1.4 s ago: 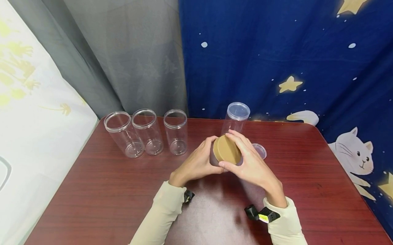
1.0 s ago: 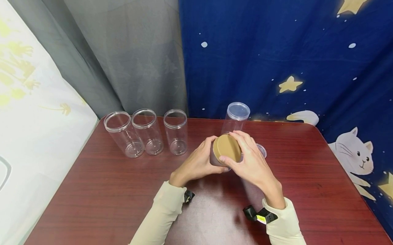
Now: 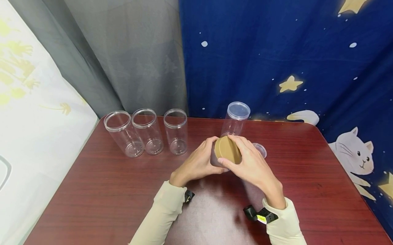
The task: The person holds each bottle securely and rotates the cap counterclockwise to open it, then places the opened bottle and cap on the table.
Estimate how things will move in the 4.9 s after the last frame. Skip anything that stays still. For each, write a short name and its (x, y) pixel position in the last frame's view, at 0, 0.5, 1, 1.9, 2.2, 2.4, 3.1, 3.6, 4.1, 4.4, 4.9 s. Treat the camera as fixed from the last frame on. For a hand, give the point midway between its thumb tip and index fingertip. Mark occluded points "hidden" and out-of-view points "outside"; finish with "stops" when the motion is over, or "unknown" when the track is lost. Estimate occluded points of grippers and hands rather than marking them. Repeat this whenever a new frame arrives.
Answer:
gold lid: (228, 150) (229, 151) (230, 151) (230, 151) (231, 150) (232, 150) (236, 149) (241, 148) (250, 150) (254, 151) (259, 152)
short clear jar: (220, 154) (220, 154) (220, 154) (220, 153) (219, 151) (218, 150) (214, 144) (211, 141) (211, 140) (209, 140) (208, 139)
left hand: (219, 154) (219, 155) (218, 155) (217, 154) (216, 153) (215, 151) (211, 146) (209, 142) (208, 141) (206, 140) (204, 139)
right hand: (220, 148) (220, 149) (221, 149) (222, 149) (223, 148) (224, 148) (228, 147) (233, 147) (243, 147) (247, 148) (254, 150)

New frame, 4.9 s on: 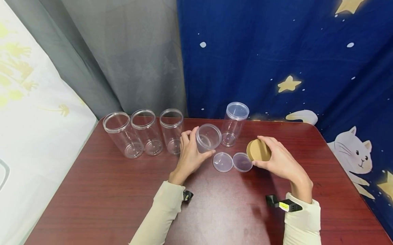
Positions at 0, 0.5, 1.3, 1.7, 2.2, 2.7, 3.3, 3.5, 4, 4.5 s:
gold lid: (259, 152) (261, 154) (261, 157) (261, 159) (262, 161) (262, 161) (261, 162) (260, 162) (261, 164) (263, 164)
short clear jar: (207, 140) (205, 139) (202, 142) (201, 143) stops
left hand: (203, 139) (200, 140) (196, 143) (195, 144) (194, 142) stops
right hand: (253, 150) (254, 153) (254, 156) (254, 157) (254, 159) (256, 159) (257, 160) (257, 161) (259, 162) (261, 163)

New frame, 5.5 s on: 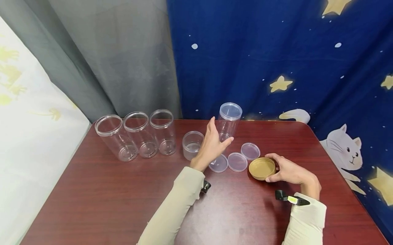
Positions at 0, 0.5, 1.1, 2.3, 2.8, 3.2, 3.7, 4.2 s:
gold lid: (262, 169) (261, 170) (259, 171) (258, 172) stops
tall clear jar: (227, 128) (227, 128) (226, 128) (227, 128) (224, 132) (225, 143) (227, 148) (227, 151)
clear plastic lid: (231, 111) (231, 111) (230, 111) (232, 110) (229, 113) (232, 126) (235, 136) (239, 141)
left hand: (219, 127) (222, 125) (222, 122) (225, 120) (221, 125) (223, 139) (225, 146) (227, 151)
right hand: (262, 169) (260, 172) (258, 174) (257, 175) (258, 169) (258, 152) (244, 136) (236, 141)

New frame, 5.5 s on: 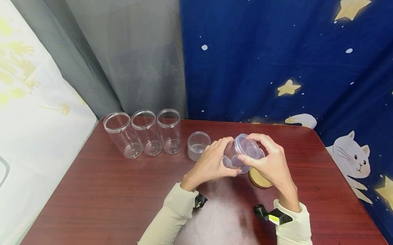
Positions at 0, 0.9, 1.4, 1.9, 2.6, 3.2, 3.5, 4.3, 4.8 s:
tall clear jar: (233, 156) (231, 165) (230, 158) stops
right hand: (240, 149) (239, 160) (240, 149) (240, 144) (237, 146) (235, 148) (235, 150) (236, 147) (235, 146)

